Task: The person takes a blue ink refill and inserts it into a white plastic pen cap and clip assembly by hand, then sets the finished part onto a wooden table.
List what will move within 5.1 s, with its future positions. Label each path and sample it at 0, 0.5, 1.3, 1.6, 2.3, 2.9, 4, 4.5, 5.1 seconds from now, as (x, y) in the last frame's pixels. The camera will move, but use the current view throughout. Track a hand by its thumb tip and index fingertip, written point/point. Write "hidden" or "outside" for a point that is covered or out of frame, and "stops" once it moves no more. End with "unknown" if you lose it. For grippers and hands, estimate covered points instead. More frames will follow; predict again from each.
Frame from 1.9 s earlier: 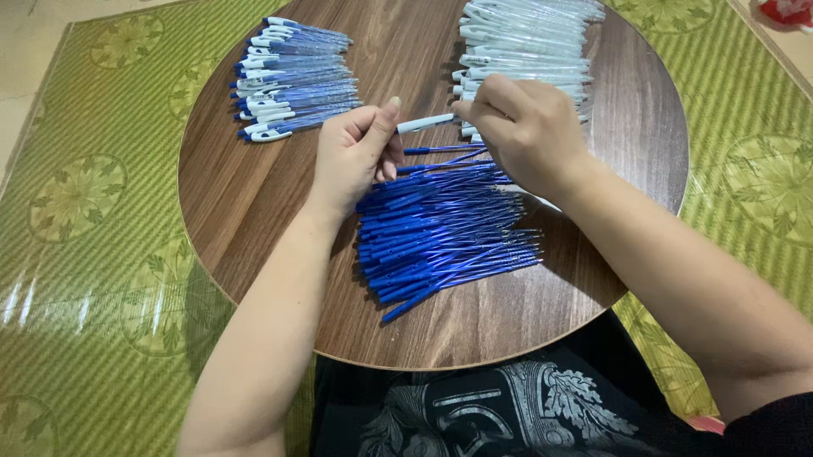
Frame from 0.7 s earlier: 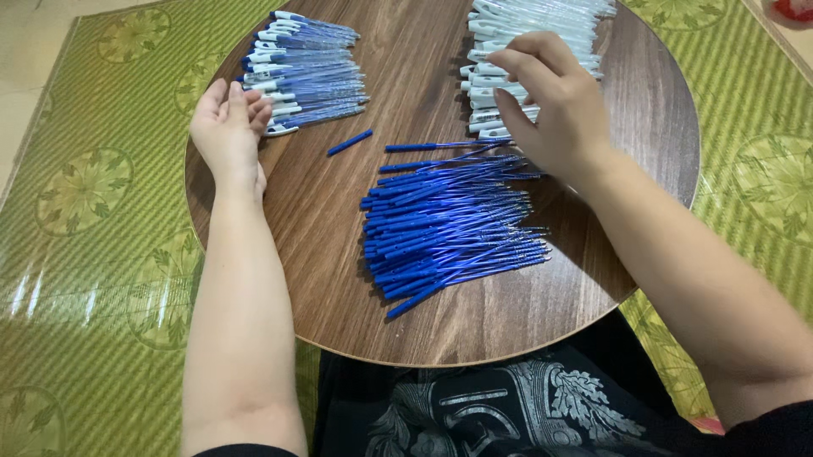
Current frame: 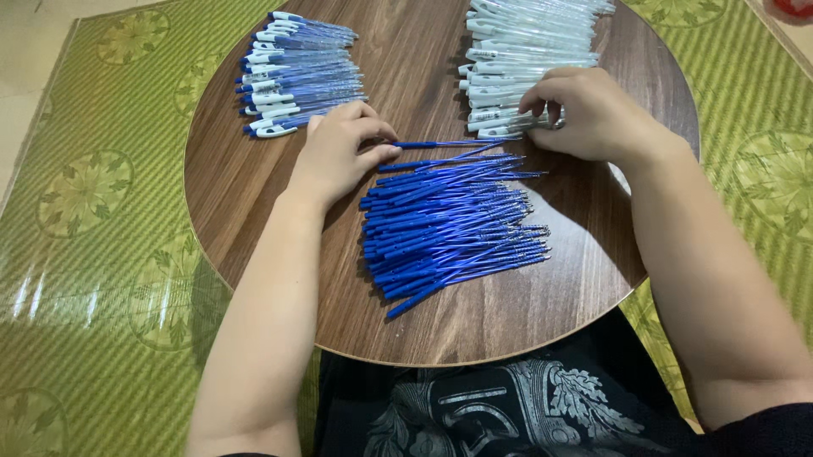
clear pen barrel with white clip: (533, 123) (528, 89) (529, 89) (530, 93) (529, 83) (486, 122) (434, 93) (305, 95) hidden
blue ink refill: (452, 143) (441, 122) (437, 109) (444, 108) (437, 104) hidden hidden hidden hidden
left hand: (399, 151)/(397, 147) (387, 134)/(381, 132) (376, 126)/(374, 126) (383, 123)/(380, 123) (375, 122)/(373, 122) (433, 137)/(422, 130) (369, 91)/(367, 84) (236, 88)/(247, 95) (262, 97)/(252, 95)
right hand: (537, 133)/(524, 113) (568, 90)/(556, 80) (551, 91)/(541, 87) (536, 90)/(523, 89) (539, 82)/(532, 78) (467, 123)/(471, 117) (490, 106)/(493, 91) (521, 91)/(519, 73) (538, 134)/(524, 112)

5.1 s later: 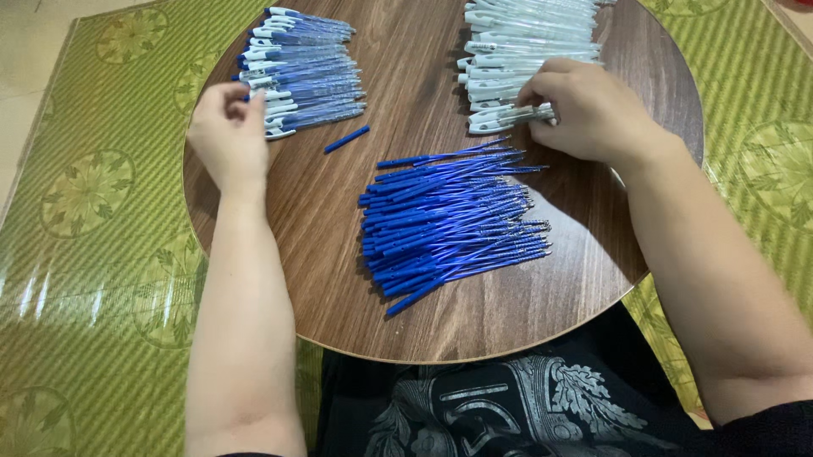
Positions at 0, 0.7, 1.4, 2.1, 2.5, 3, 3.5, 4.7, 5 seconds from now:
clear pen barrel with white clip: (531, 113) (530, 96) (529, 98) (485, 103) (486, 106) (486, 110) (304, 83) hidden hidden
blue ink refill: (443, 157) (448, 139) (442, 118) hidden hidden hidden hidden hidden hidden
left hand: (259, 94)/(249, 92) (392, 151)/(384, 149) (382, 134)/(377, 136) (413, 95)/(422, 105) (417, 100)/(415, 118) (424, 104)/(412, 130) (219, 69)/(236, 86) (398, 172)/(395, 173) (404, 162)/(399, 169)
right hand: (539, 127)/(524, 105) (559, 99)/(550, 87) (535, 102)/(526, 92) (482, 106)/(481, 95) (481, 104)/(479, 97) (478, 109)/(480, 101) (509, 95)/(507, 79) (538, 119)/(529, 109) (538, 118)/(530, 107)

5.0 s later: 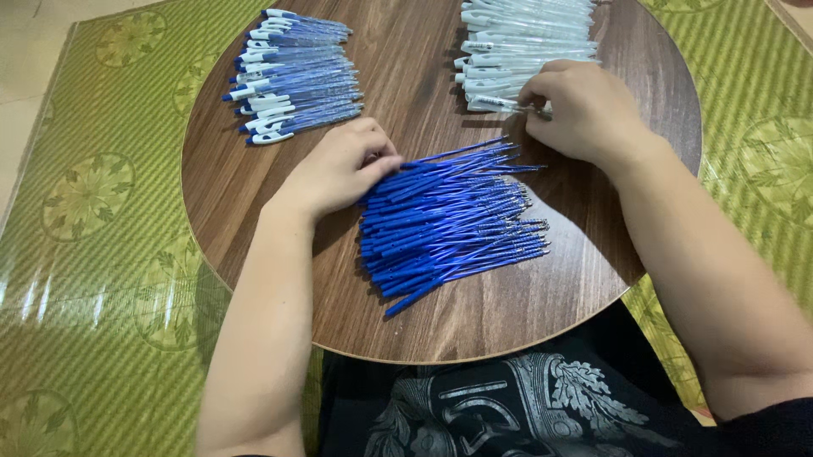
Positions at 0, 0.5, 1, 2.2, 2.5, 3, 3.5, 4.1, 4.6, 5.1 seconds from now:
clear pen barrel with white clip: (528, 108) (531, 102) (523, 85) (483, 110) (481, 115) (437, 94) (423, 107) (304, 108) hidden hidden
blue ink refill: (447, 155) (448, 149) (425, 108) hidden hidden hidden hidden hidden hidden hidden
left hand: (401, 162)/(396, 169) (397, 155)/(391, 159) (368, 125)/(364, 139) (414, 114)/(413, 107) (416, 112)/(412, 120) (369, 82)/(369, 89) (410, 116)/(405, 101) (294, 114)/(294, 104) (383, 134)/(385, 127) (416, 165)/(410, 159)
right hand: (535, 116)/(527, 106) (538, 113)/(528, 100) (558, 86)/(542, 77) (480, 108)/(473, 98) (474, 113)/(469, 100) (490, 91)/(490, 91) (483, 102)/(479, 90) (519, 77)/(510, 49) (538, 103)/(532, 82) (541, 99)/(534, 83)

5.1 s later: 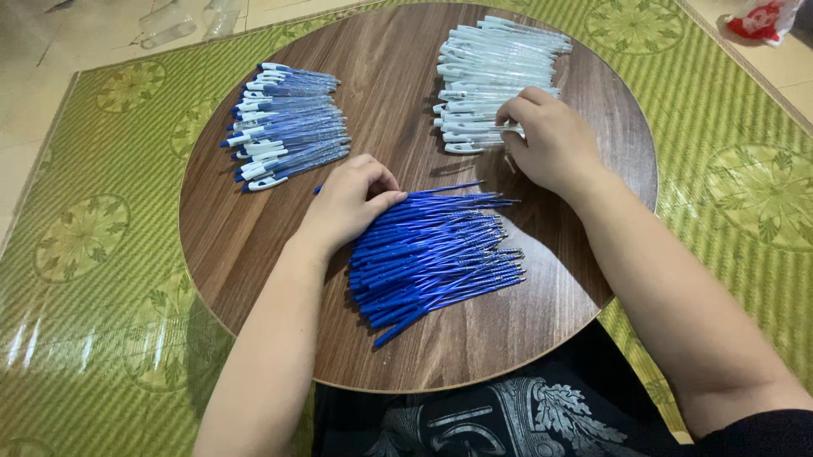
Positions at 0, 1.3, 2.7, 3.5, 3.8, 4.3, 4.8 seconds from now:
clear pen barrel with white clip: (500, 128) (497, 113) (431, 144) hidden hidden hidden hidden
blue ink refill: (438, 192) (404, 138) hidden hidden hidden hidden hidden
clear pen barrel with white clip: hidden hidden hidden (496, 142) (497, 144) (498, 143) (496, 111)
blue ink refill: hidden hidden hidden (424, 198) (424, 198) (428, 198) (407, 147)
left hand: (401, 198)/(395, 193) (351, 153)/(345, 159) (366, 122)/(381, 144) (282, 141)/(273, 138) (382, 184)/(379, 177) (382, 207)/(377, 201) (354, 170)/(348, 171)
right hand: (511, 137)/(504, 123) (517, 114)/(523, 104) (451, 150)/(451, 138) (505, 143)/(496, 118) (499, 149)/(498, 138) (498, 148)/(500, 140) (516, 109)/(517, 105)

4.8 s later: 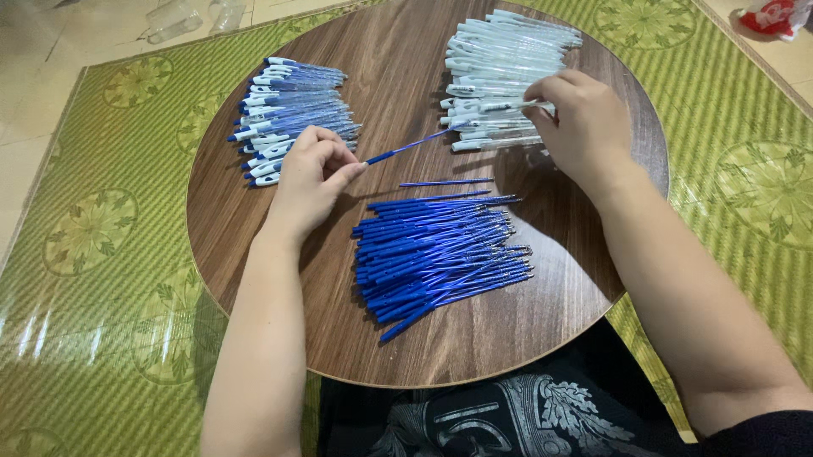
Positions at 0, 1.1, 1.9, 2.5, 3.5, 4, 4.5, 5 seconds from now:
clear pen barrel with white clip: (506, 108) (469, 154) (461, 155) (456, 166) (304, 131) hidden hidden hidden
short blue plastic refill cap: (337, 178) (337, 178) (337, 178) (337, 178) (337, 178) (337, 178) (347, 172) (380, 165)
thin blue ink refill: (446, 183) (446, 183) (446, 183) (446, 183) (446, 183) (447, 183) (453, 173) (445, 158)
left hand: (361, 167)/(355, 167) (410, 155)/(407, 163) (409, 143)/(400, 192) (410, 147)/(389, 171) (242, 127)/(247, 130) (282, 145)/(271, 139) (340, 177)/(331, 178) (371, 166)/(361, 167)
right hand: (526, 105)/(527, 102) (457, 149)/(457, 145) (454, 148)/(457, 149) (446, 163)/(456, 164) (491, 119)/(488, 104) (471, 177)/(467, 167) (482, 165)/(482, 164) (477, 157)/(480, 153)

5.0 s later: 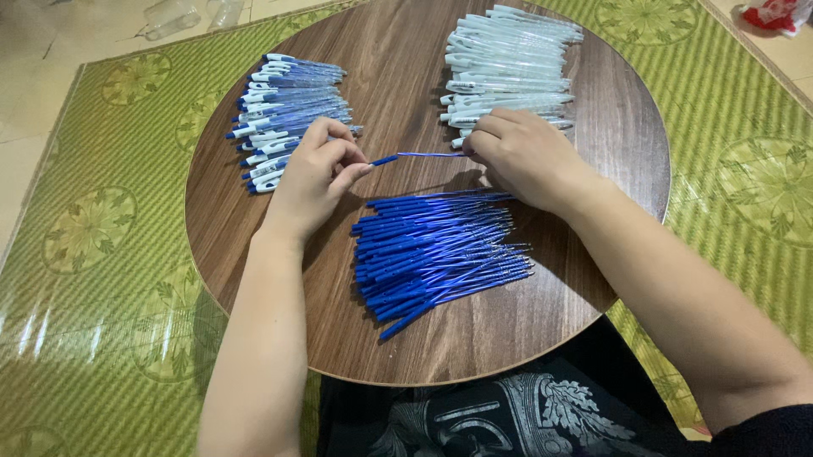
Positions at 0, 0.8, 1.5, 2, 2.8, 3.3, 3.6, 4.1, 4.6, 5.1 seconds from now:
short blue plastic refill cap: (379, 161) (395, 170) (385, 159) (381, 157) (395, 165) hidden hidden hidden hidden hidden
thin blue ink refill: (445, 155) (442, 163) (438, 143) (432, 141) (430, 155) hidden hidden hidden hidden hidden
clear pen barrel with white clip: hidden hidden (504, 137) (508, 140) (484, 130) (469, 138) (466, 145) (373, 112) (300, 134) hidden
left hand: (370, 163)/(360, 164) (385, 178)/(381, 172) (377, 163)/(371, 161) (373, 161)/(367, 159) (388, 170)/(382, 166) (406, 143)/(403, 137) (408, 148)/(406, 146) (302, 104)/(307, 111) (225, 135)/(232, 145) (344, 158)/(345, 148)
right hand: (476, 153)/(480, 150) (471, 155)/(473, 154) (498, 154)/(502, 147) (506, 148)/(499, 132) (482, 137)/(481, 138) (464, 136)/(457, 131) (457, 142)/(451, 142) (481, 118)/(480, 95) (501, 112)/(493, 96) (509, 140)/(507, 123)

